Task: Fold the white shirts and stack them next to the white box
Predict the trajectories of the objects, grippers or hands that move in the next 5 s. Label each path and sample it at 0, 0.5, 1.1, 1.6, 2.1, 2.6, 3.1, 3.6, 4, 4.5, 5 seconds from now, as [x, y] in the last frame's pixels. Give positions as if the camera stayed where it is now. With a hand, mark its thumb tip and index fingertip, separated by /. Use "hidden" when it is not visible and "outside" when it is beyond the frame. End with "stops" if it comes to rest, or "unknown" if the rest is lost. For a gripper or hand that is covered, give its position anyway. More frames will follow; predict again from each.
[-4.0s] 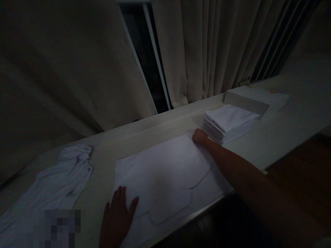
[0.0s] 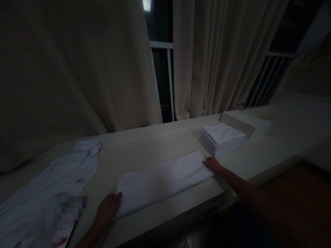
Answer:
left hand: [121, 191]/[119, 198] [119, 195]/[115, 202] [121, 191]/[116, 195] [117, 194]/[114, 195] [117, 195]/[115, 196] [153, 186]/[154, 175] [158, 188]/[157, 176] [157, 189]/[156, 176] [147, 184]/[141, 174] [139, 183]/[131, 174] [135, 192]/[137, 181]
right hand: [203, 162]/[204, 162] [209, 166]/[211, 160] [209, 166]/[209, 161] [208, 166]/[207, 162] [207, 165]/[207, 163] [159, 178]/[159, 170] [160, 185]/[159, 174] [184, 174]/[187, 163] [187, 172]/[190, 162] [187, 170]/[189, 161] [174, 175]/[175, 164]

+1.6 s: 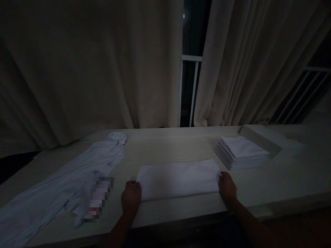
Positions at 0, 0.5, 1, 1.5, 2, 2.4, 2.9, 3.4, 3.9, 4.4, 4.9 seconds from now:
left hand: [138, 182]/[135, 182] [138, 182]/[136, 184] [168, 182]/[170, 172] [172, 186]/[172, 174] [171, 186]/[172, 174] [162, 179]/[158, 170] [156, 177]/[150, 168] [151, 184]/[153, 175] [153, 183]/[153, 173] [179, 175]/[176, 165] [150, 195]/[145, 183]
right hand: [222, 176]/[222, 172] [222, 176]/[221, 173] [175, 177]/[174, 169] [175, 183]/[174, 173] [197, 179]/[201, 169] [200, 178]/[204, 168] [200, 176]/[204, 167] [189, 177]/[190, 167] [205, 167]/[208, 160] stops

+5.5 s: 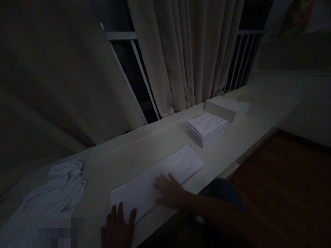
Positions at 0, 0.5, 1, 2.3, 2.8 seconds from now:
left hand: [129, 225]/[132, 210] [128, 225]/[132, 209] [147, 194]/[142, 184] [143, 195]/[136, 184] [155, 203]/[149, 189]
right hand: [159, 204]/[156, 186] [189, 164]/[187, 153] [178, 171]/[176, 160] [169, 170]/[168, 159] [178, 173]/[177, 162]

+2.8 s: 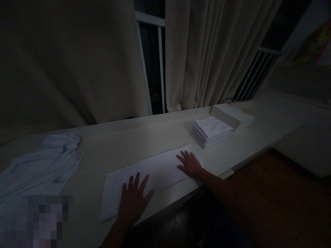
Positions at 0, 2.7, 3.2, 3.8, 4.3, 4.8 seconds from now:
white shirt: [154, 176] [155, 181] [154, 182] [160, 180] [159, 183] [157, 182]
right hand: [178, 167]/[178, 156] [201, 166]/[203, 168] [189, 167]/[189, 164] [122, 214]/[121, 210] [117, 223]/[120, 220] [148, 210]/[143, 203]

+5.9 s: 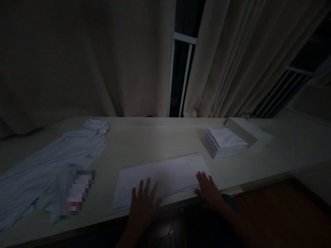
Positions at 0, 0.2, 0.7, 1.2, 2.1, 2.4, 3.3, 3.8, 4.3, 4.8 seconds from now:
white shirt: [164, 180] [166, 178] [172, 173] [166, 174] [167, 176] [167, 175] [162, 175] [165, 174] stops
left hand: [159, 199]/[157, 183] [154, 198]/[145, 183] [144, 186]/[138, 175] [139, 188]/[133, 176] [140, 187]/[130, 176] [138, 188]/[129, 178] [147, 167]/[135, 161] [148, 167]/[135, 160] [145, 169]/[133, 161] [154, 186]/[149, 172]
right hand: [197, 191]/[197, 176] [195, 187]/[195, 176] [146, 174]/[143, 169] [128, 180]/[128, 172] [125, 175]/[127, 165] [127, 175]/[129, 163] [157, 170]/[156, 160] [194, 160]/[196, 152] stops

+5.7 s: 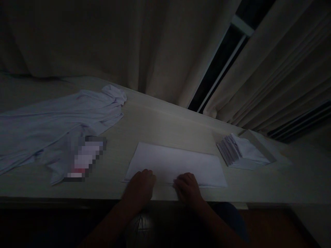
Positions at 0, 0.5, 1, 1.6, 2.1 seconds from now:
left hand: [151, 181]/[153, 184] [162, 182]/[164, 183] [160, 184]/[162, 185] [136, 186]/[145, 182] [139, 178]/[144, 175]
right hand: [177, 186]/[175, 182] [176, 185]/[174, 179] [174, 186]/[173, 182] [172, 185]/[170, 185] [165, 185]/[164, 185]

